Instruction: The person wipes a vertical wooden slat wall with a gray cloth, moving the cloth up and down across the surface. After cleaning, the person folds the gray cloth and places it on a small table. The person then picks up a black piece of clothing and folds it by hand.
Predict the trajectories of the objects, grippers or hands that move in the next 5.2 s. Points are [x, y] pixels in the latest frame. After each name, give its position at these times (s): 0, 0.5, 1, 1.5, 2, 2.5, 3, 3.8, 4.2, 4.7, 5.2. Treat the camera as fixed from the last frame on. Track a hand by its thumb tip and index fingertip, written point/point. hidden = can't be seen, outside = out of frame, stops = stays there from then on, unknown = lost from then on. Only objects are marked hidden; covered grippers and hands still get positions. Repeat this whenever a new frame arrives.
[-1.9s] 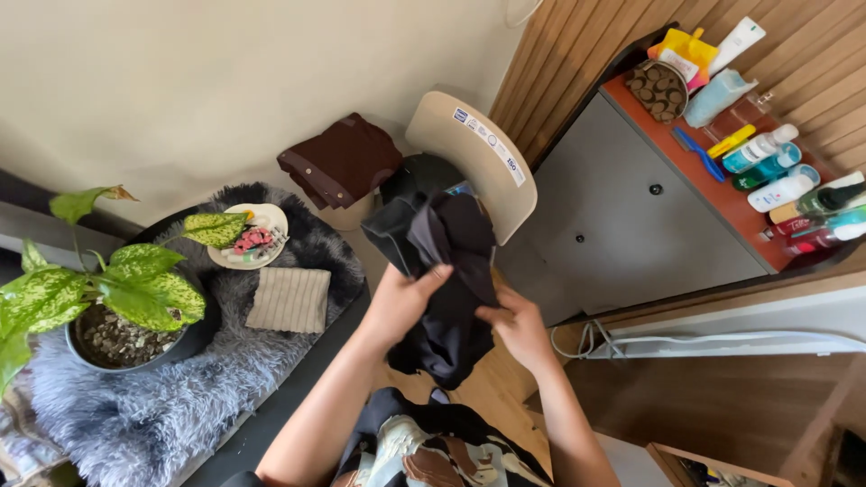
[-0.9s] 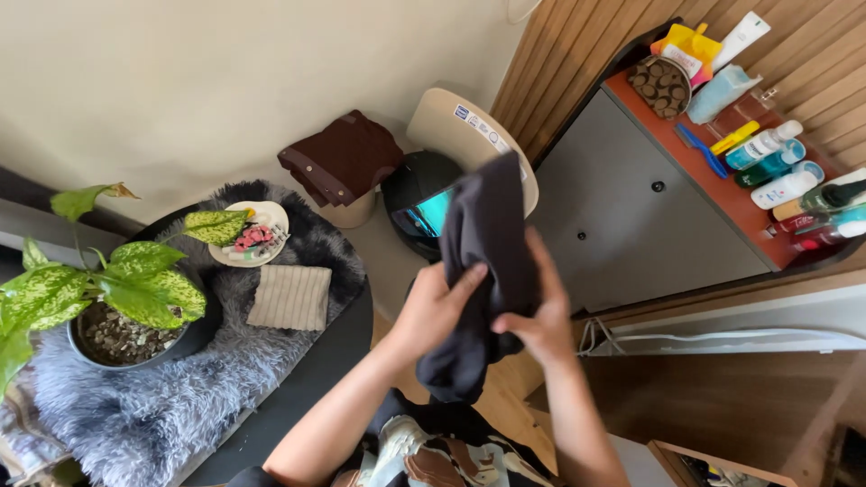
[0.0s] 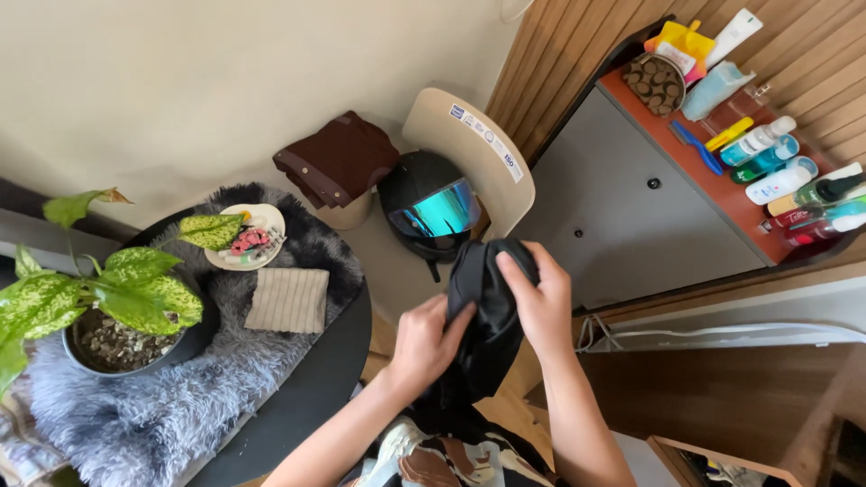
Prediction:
black garment: [484, 322] [465, 295] [464, 335] [466, 331] [448, 315] [463, 312] [497, 321] [476, 303] [487, 329] [495, 324] [484, 318]
left hand: [479, 306]/[461, 324] [467, 262]/[450, 311] [485, 330]/[463, 251] [472, 278]/[476, 274] [467, 272]/[464, 274] [450, 270]/[442, 255] [494, 320]/[490, 305] [474, 292]/[472, 299] [476, 298]/[474, 289] [492, 322]/[482, 315] [475, 306]/[482, 303]
right hand: [497, 260]/[503, 250] [471, 311]/[486, 283] [495, 297]/[491, 286] [517, 292]/[521, 285] [468, 318]/[471, 305] [512, 286]/[504, 291] [529, 287]/[530, 302] [492, 311]/[500, 297] [530, 297]/[518, 305] [551, 298]/[541, 303] [501, 313]/[490, 315]

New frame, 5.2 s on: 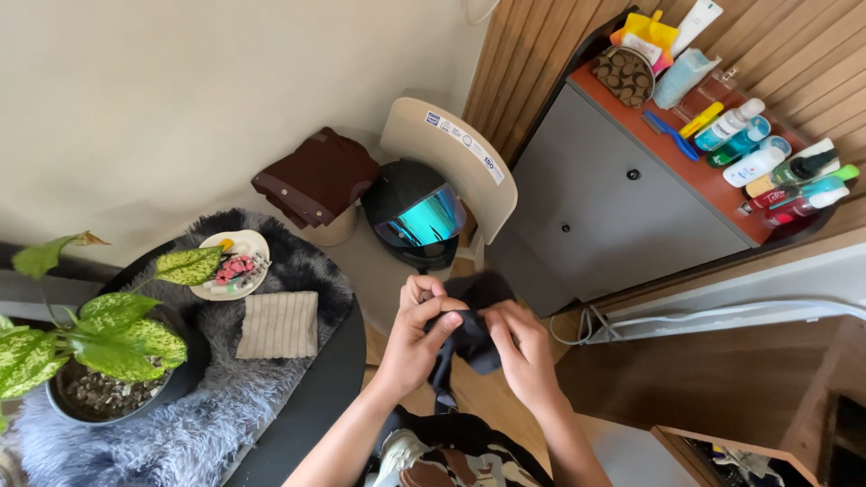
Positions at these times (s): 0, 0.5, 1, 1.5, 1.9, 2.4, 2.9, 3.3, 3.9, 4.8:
black garment: [471, 329] [445, 348] [464, 349] [454, 358] [478, 349] [471, 335] [459, 350] [457, 355] [461, 355] [455, 343]
left hand: [461, 318]/[467, 314] [426, 304]/[436, 303] [467, 331]/[459, 321] [458, 314]/[451, 326] [473, 325]/[465, 315] [456, 312]/[454, 311] [440, 304]/[446, 321] [469, 319]/[446, 324] [449, 312]/[435, 329] [445, 300]/[451, 314]
right hand: [488, 322]/[478, 325] [493, 331]/[494, 321] [497, 333]/[495, 329] [466, 337]/[473, 329] [505, 316]/[497, 321] [517, 314]/[518, 318] [489, 319]/[485, 305] [485, 323]/[486, 315] [511, 305]/[512, 322] [475, 329]/[481, 322]

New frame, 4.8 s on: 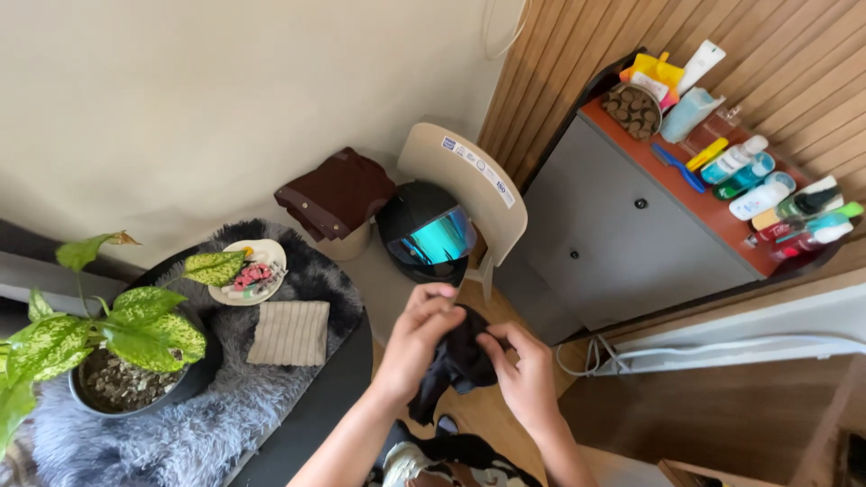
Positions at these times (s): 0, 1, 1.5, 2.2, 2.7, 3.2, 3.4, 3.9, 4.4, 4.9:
black garment: [460, 356] [479, 346] [471, 354] [465, 360] [444, 349] [466, 351] [472, 357] [468, 359] [474, 353] [474, 343]
left hand: [453, 314]/[458, 327] [464, 332]/[462, 334] [469, 329]/[467, 322] [470, 329]/[461, 334] [435, 305]/[443, 319] [450, 348]/[446, 341] [441, 364]/[440, 357] [439, 369]/[452, 359] [457, 353]/[460, 344] [467, 356]/[489, 339]
right hand: [481, 344]/[486, 338] [519, 321]/[513, 324] [494, 345]/[494, 342] [497, 324]/[499, 301] [495, 334]/[503, 330] [486, 346]/[490, 343] [488, 348]/[490, 346] [492, 347]/[492, 343] [503, 340]/[505, 337] [484, 354]/[486, 339]

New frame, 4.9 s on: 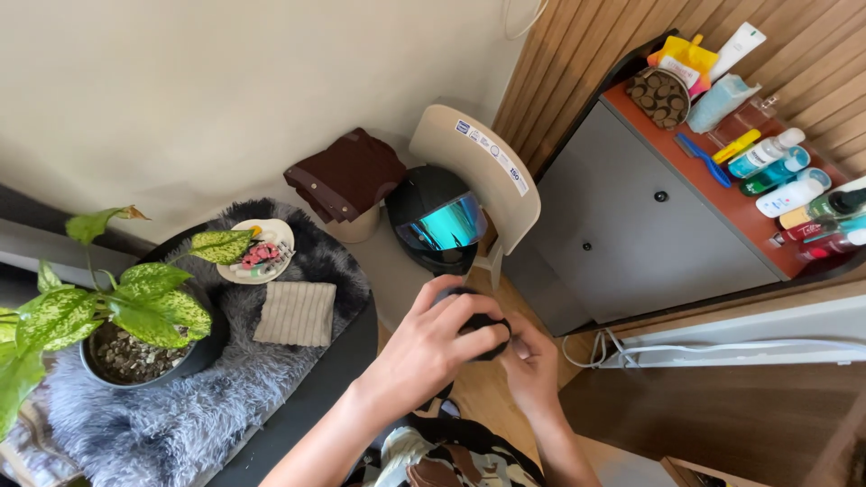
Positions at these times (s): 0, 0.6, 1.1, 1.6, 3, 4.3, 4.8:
black garment: [482, 333] [497, 340] [498, 332] [507, 329] [508, 329] [497, 290] [472, 317]
left hand: [474, 346]/[499, 330] [485, 336]/[488, 328] [486, 327]/[481, 322] [486, 351]/[484, 333] [492, 346]/[485, 337] [483, 327]/[475, 330] [474, 249]/[463, 253]
right hand: [492, 343]/[494, 328] [482, 346]/[488, 321] [499, 333]/[498, 315] [525, 333]/[518, 312] [538, 339]/[522, 313] [553, 283]/[545, 267] [520, 318]/[519, 302]

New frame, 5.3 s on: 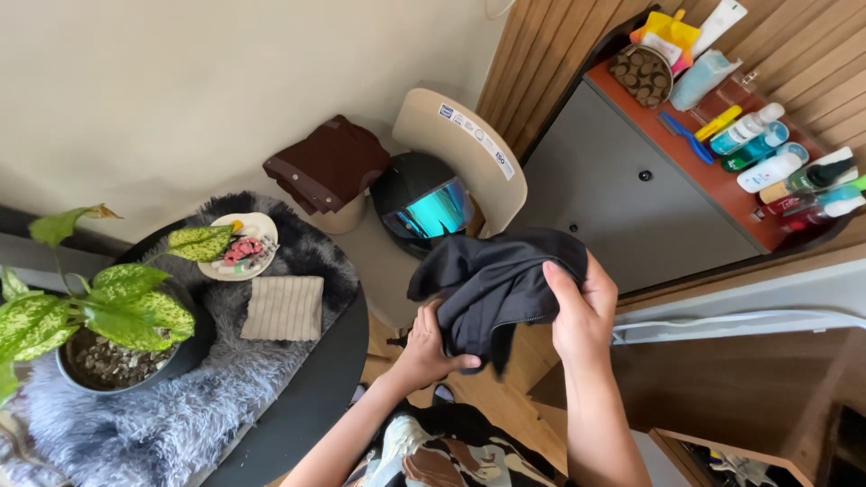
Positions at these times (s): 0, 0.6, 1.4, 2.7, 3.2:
black garment: [494, 287] [473, 300] [459, 321] [408, 324] [482, 282]
left hand: [483, 363]/[446, 298] [455, 285]/[464, 261] [433, 377]/[434, 298] [372, 274]/[381, 263] [495, 334]/[484, 306]
right hand: [541, 262]/[542, 244] [487, 326]/[512, 249] [535, 266]/[532, 258] [508, 296]/[493, 271] [517, 275]/[510, 274]

